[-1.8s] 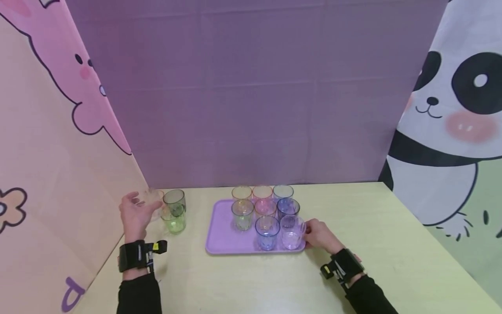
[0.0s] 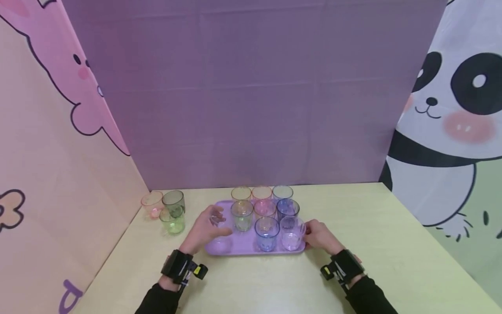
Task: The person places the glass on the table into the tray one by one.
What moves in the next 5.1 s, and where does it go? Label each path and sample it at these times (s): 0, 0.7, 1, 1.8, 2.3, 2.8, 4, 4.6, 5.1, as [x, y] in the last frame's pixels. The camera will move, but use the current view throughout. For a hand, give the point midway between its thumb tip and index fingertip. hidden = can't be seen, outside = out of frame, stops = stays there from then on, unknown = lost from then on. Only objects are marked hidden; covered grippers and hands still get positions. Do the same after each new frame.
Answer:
clear glass: [220, 223] [233, 237] [237, 236] [243, 235] stops
green glass: [173, 220] [173, 220] [173, 220] [173, 220] [173, 220] [173, 220] [173, 223] [186, 216] [203, 207]
left hand: [230, 220] [238, 233] [241, 232] [237, 231] [221, 218] [197, 206] [176, 216] [188, 209] [204, 200]

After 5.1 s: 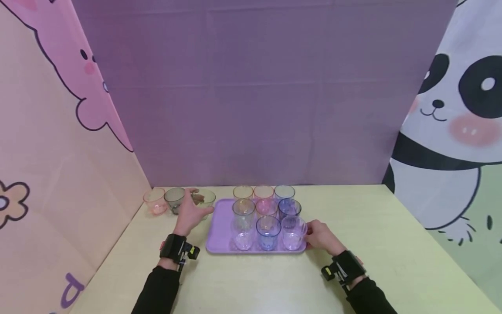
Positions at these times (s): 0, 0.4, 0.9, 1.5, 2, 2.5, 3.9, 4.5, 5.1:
green glass: [205, 204] [219, 198] [221, 199] stops
dark grey glass: [175, 201] [175, 201] [175, 201] [175, 201] [175, 201] [175, 201] [175, 201] [180, 201] [189, 202]
left hand: [206, 198] [222, 192] [224, 192] [224, 193] [224, 194] [224, 194] [181, 194] [182, 197] [192, 196]

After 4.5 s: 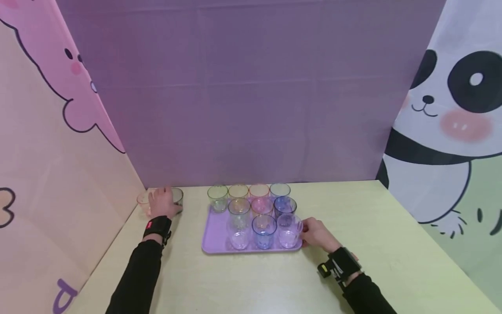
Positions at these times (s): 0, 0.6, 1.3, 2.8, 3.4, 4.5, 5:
dark grey glass: [175, 200] [184, 200] [196, 205] [214, 212] stops
left hand: [177, 198] [187, 196] [199, 198] [219, 209] [220, 210] [220, 211] [215, 213]

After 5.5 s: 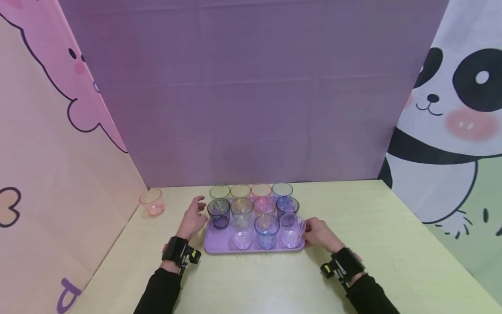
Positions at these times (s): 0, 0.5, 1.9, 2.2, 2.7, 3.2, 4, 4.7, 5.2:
peach pink glass: [152, 202] [152, 202] [152, 200] [153, 200] [157, 202] [171, 202] [186, 209] [199, 222] [211, 233]
left hand: [206, 207] [196, 200] [153, 199] [152, 199] [157, 199] [172, 196] [191, 203] [210, 217] [217, 229]

